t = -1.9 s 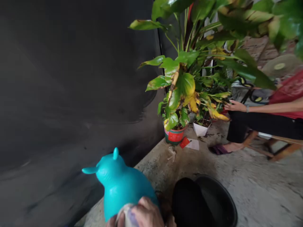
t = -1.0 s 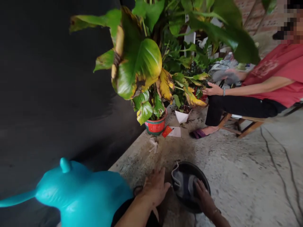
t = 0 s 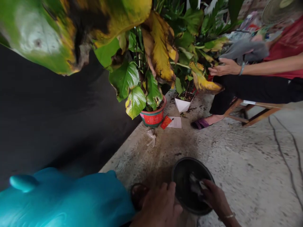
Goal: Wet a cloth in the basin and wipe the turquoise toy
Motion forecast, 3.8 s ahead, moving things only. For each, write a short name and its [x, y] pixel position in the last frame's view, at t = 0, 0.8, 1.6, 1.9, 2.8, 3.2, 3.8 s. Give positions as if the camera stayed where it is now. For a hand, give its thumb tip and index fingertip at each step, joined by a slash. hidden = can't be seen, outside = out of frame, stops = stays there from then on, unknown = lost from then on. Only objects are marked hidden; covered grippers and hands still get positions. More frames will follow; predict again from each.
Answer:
white and purple cloth: [198, 187] [195, 189] [224, 194] [215, 185] [206, 188] [212, 191] [204, 189]
left hand: [178, 207]/[173, 185] [175, 202]/[171, 181] [222, 214]/[210, 178] [204, 190]/[205, 192] [202, 192]/[204, 188] [206, 188]/[192, 172] [216, 210]/[207, 183]
right hand: [205, 188]/[201, 181] [202, 189]/[196, 185] [231, 201]/[224, 193] [230, 189]/[223, 181] [207, 197]/[204, 172] unknown

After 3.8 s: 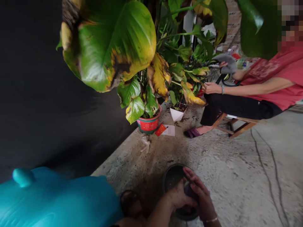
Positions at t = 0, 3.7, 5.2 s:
white and purple cloth: [190, 190] [183, 168] outside
left hand: [198, 208]/[194, 186] [192, 183]/[190, 182] outside
right hand: [193, 184]/[190, 181] [186, 169]/[181, 157] outside

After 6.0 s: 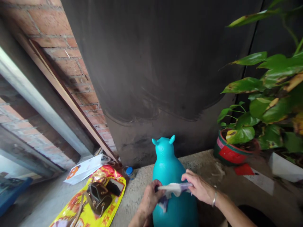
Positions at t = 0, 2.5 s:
white and purple cloth: [172, 190] [166, 189]
left hand: [163, 191]/[162, 191] [180, 180]/[179, 176]

